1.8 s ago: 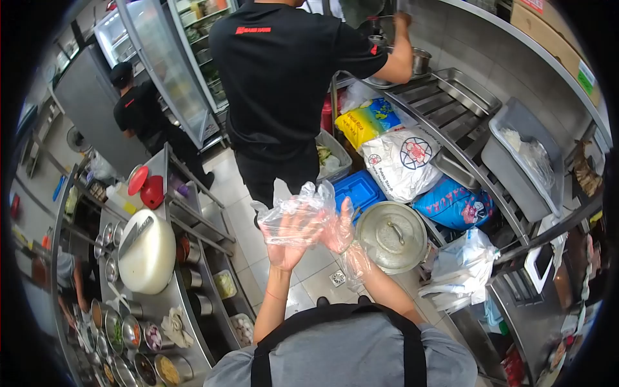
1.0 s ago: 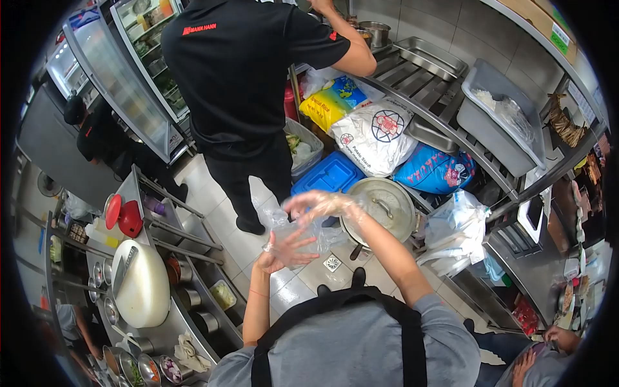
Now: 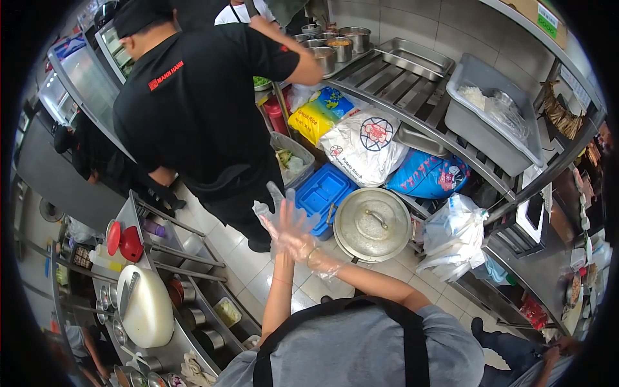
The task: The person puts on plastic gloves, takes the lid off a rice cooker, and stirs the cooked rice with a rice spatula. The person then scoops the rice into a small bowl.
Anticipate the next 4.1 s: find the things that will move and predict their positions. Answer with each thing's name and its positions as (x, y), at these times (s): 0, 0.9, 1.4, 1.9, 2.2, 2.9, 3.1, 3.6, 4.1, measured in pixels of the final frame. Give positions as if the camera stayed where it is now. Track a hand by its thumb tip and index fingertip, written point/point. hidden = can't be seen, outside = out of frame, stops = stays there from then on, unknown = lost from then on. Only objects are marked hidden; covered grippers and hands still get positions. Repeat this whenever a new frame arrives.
stainless steel pan: (421, 140) (421, 140) (423, 157) (424, 175) (444, 252) outside outside outside hidden
left hand: (261, 218)/(285, 201) (319, 152)/(319, 150) (322, 215)/(327, 221) (333, 198)/(338, 202) (380, 202)/(383, 205) (484, 315)/(479, 316) (476, 363)/(477, 358) (463, 379)/(465, 377) outside
right hand: (286, 244)/(278, 237) (359, 225)/(353, 228) (443, 149)/(435, 147) (454, 202)/(445, 196) (479, 279)/(464, 266) outside outside outside unknown

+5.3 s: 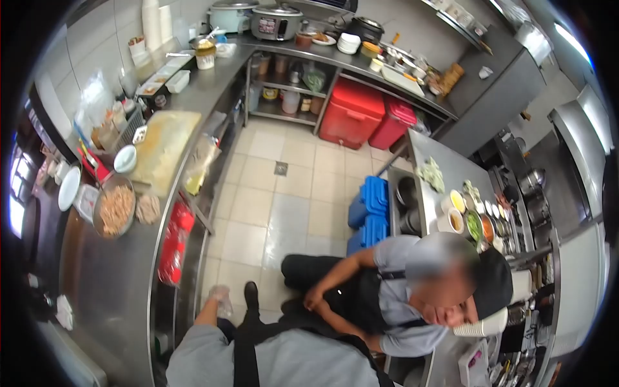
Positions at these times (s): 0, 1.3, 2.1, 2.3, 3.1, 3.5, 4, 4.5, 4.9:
stainless steel pan: hidden (253, 57) (191, 52) (184, 59) (184, 71) (189, 58) (184, 55) (178, 60) (185, 53)
jar with gold lid: (205, 58) (205, 58) (205, 58) (205, 58) (205, 58) (205, 58) (211, 59) (203, 66) (198, 70)
left hand: (227, 290)/(226, 290) (219, 82)/(239, 90) (202, 65)/(201, 65) (205, 69)/(201, 70) (204, 72)/(206, 76) (204, 63)/(205, 66) (190, 63)/(191, 66) (183, 70)/(183, 74) (189, 62)/(189, 66)

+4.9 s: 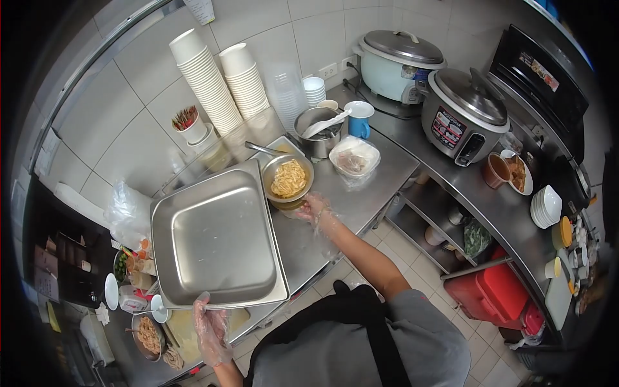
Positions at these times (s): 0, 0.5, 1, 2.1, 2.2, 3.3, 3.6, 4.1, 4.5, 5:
stainless steel pan: (219, 237) (224, 247) (236, 251) (231, 240) (235, 229) (250, 247) (253, 241) (263, 247) (264, 256) (256, 267)
small metal bowl of fried garlic: (288, 178) (312, 168) (320, 152) (321, 152) (331, 146) (313, 79) stops
jar with gold lid: (289, 200) (313, 193) (319, 178) stops
white container in a plastic bag: (354, 159) (354, 159) (354, 159) (354, 159) (354, 159) (354, 159) (354, 159) (359, 158) (361, 154) (368, 157)
left hand: (200, 301)/(205, 300) (206, 305)/(213, 304) (215, 305)/(223, 304) (217, 300)/(224, 296) (224, 291)/(231, 288) (274, 304)/(274, 300) (266, 300)/(268, 295) (271, 306)/(275, 300) (275, 314)/(279, 308) (269, 325)/(272, 318)
right hand: (301, 196)/(303, 197) (328, 185)/(327, 187) (332, 167)/(332, 170) (343, 153)/(346, 154) (356, 140)/(357, 141) (334, 67)/(335, 68) (371, 130)/(373, 134) (380, 155)/(378, 152) (378, 143)/(382, 133) (388, 156)/(381, 151)

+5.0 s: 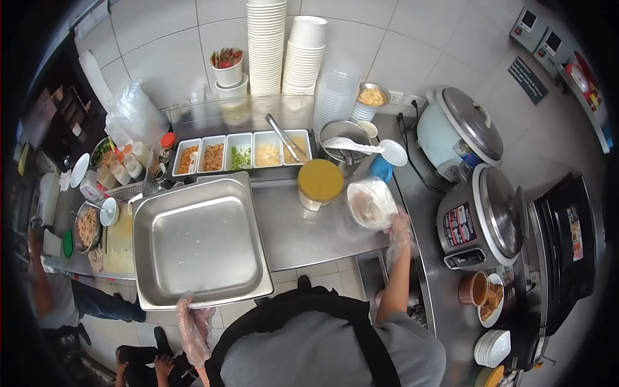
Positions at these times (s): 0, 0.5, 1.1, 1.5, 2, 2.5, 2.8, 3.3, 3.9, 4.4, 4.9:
stainless steel pan: (201, 242) (201, 240) (198, 241) (197, 242) (188, 257) (224, 255) (253, 254) (264, 256) (266, 251) (263, 251) (254, 251)
jar with gold lid: (319, 184) (319, 184) (319, 184) (319, 184) (314, 202) (343, 216) (347, 218) (339, 214) stops
white container in a plastic bag: (371, 204) (329, 165) (320, 162) (319, 169) (320, 164) (346, 180) (351, 181) (353, 187) stops
small white tub of chopped greens: (221, 187) (221, 187) (221, 187) (221, 187) (221, 187) (221, 187) (221, 187) (221, 187) (221, 187) (221, 187) (239, 184)
left hand: (181, 300)/(189, 294) (181, 301)/(189, 295) (177, 299)/(186, 292) (177, 299)/(186, 294) (174, 314)/(182, 309) (202, 305)/(213, 303) (229, 295)/(240, 293) (247, 297)/(262, 296) (256, 293)/(268, 292) (255, 292)/(268, 289) (246, 294)/(257, 292)
right hand: (390, 215)/(387, 206) (354, 178)/(352, 165) (343, 174)/(340, 161) (341, 164)/(348, 154) (304, 199)/(303, 183) (326, 208)/(325, 199) (326, 200)/(325, 194) (280, 167)/(280, 167) (277, 159)/(278, 160) (237, 179)/(239, 173) (255, 176)/(254, 172)

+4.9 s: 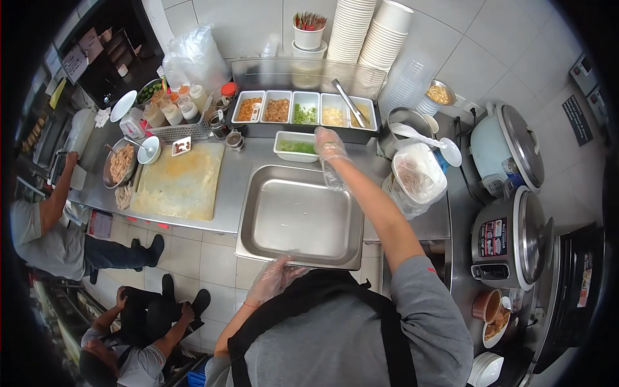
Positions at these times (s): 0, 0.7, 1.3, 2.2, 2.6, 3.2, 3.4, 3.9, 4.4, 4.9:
stainless steel pan: (302, 215) (302, 208) (308, 207) (330, 196) stops
small white tub of chopped greens: (297, 146) (348, 148) (357, 146) (358, 143) (356, 144) (363, 144) stops
left hand: (290, 256)/(301, 256) (280, 246)/(289, 247) (280, 243)/(289, 243) (328, 236)/(336, 240) (331, 237)/(339, 239) (330, 245)/(343, 244) (313, 260)/(318, 250) (201, 166)/(174, 143) (159, 213)/(189, 172) (225, 246)/(255, 222)
right hand: (320, 141)/(319, 137) (367, 141)/(370, 137) (370, 139)/(374, 134) (371, 133)/(375, 130) (365, 135)/(374, 128) (423, 130)/(425, 127) (469, 175)/(485, 155) (274, 249)/(294, 179) (250, 234)/(229, 205) (266, 206)/(265, 200)

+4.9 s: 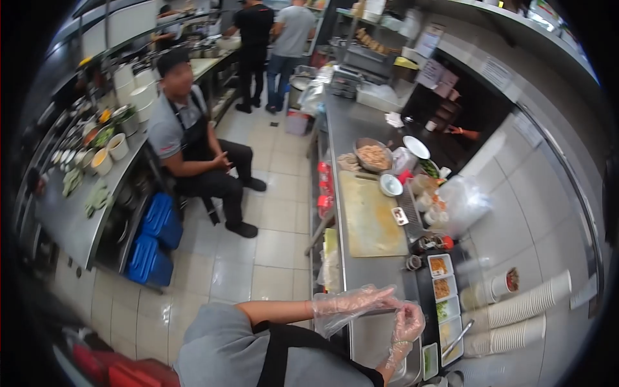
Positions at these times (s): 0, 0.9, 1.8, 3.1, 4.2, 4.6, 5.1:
small square white dish with red bits: (399, 216) (399, 216) (399, 216) (399, 216) (403, 218) (395, 247) (415, 287)
left hand: (391, 289)/(400, 305) (383, 274)/(402, 294) (372, 271)/(391, 279) (378, 302)/(388, 317) (403, 225)/(405, 205) (395, 254)/(403, 237) (411, 296)/(418, 284)
right hand: (402, 308)/(404, 306) (395, 302)/(395, 298) (400, 297)/(402, 300) (392, 321)/(396, 319) (434, 338)/(438, 338) (428, 344)/(432, 345) (427, 343)/(432, 343)

